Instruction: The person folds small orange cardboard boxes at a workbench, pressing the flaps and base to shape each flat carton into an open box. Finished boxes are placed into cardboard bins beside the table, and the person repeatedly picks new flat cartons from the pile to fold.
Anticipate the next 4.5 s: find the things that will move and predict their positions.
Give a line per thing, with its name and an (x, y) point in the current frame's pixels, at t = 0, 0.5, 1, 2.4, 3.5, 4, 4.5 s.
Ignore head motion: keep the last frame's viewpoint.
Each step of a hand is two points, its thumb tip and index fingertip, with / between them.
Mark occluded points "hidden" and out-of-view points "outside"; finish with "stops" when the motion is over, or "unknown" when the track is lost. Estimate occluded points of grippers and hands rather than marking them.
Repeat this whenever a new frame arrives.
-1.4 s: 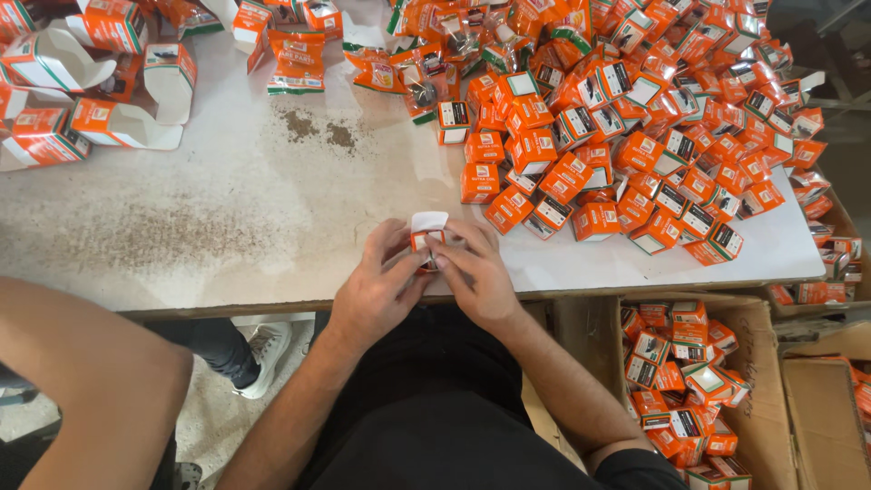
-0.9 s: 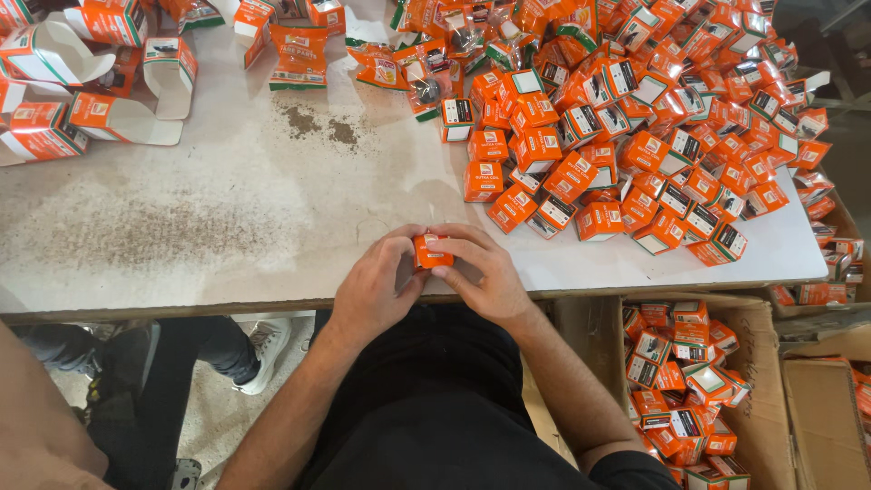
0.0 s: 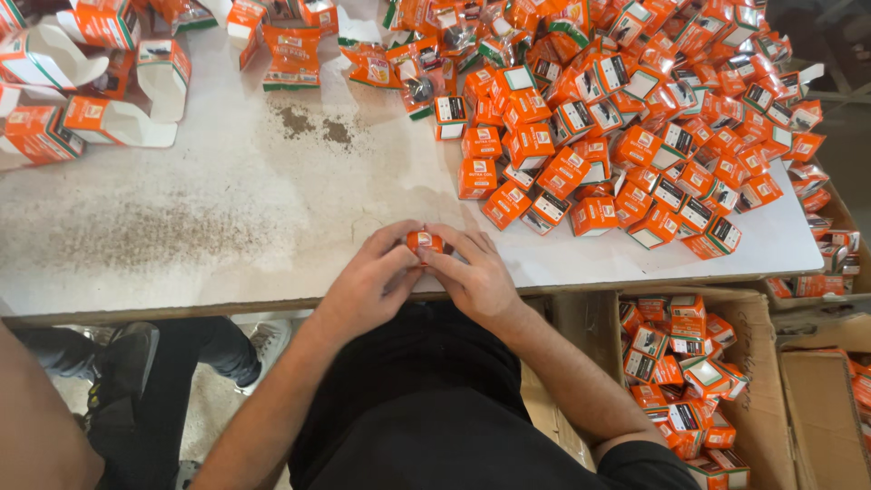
small orange cardboard box: (425, 244) (521, 173) stops
orange plastic packet with green edge: (291, 59) (313, 71) (390, 239) (452, 248) (420, 241) (405, 245) (409, 244)
small orange cardboard box: (320, 15) (320, 15) (314, 2) (413, 258) (401, 255) (400, 252) (412, 240)
left hand: (426, 271)/(428, 252) (352, 88)/(341, 56) outside (389, 277)/(394, 254) (419, 273)/(402, 218) (417, 273)/(399, 229) (405, 266)/(404, 242)
right hand: (432, 272)/(424, 251) (480, 209)/(484, 189) (370, 277)/(383, 226) (431, 241)/(436, 226) (425, 272)/(431, 223) (410, 256)/(408, 244) (417, 260)/(416, 224)

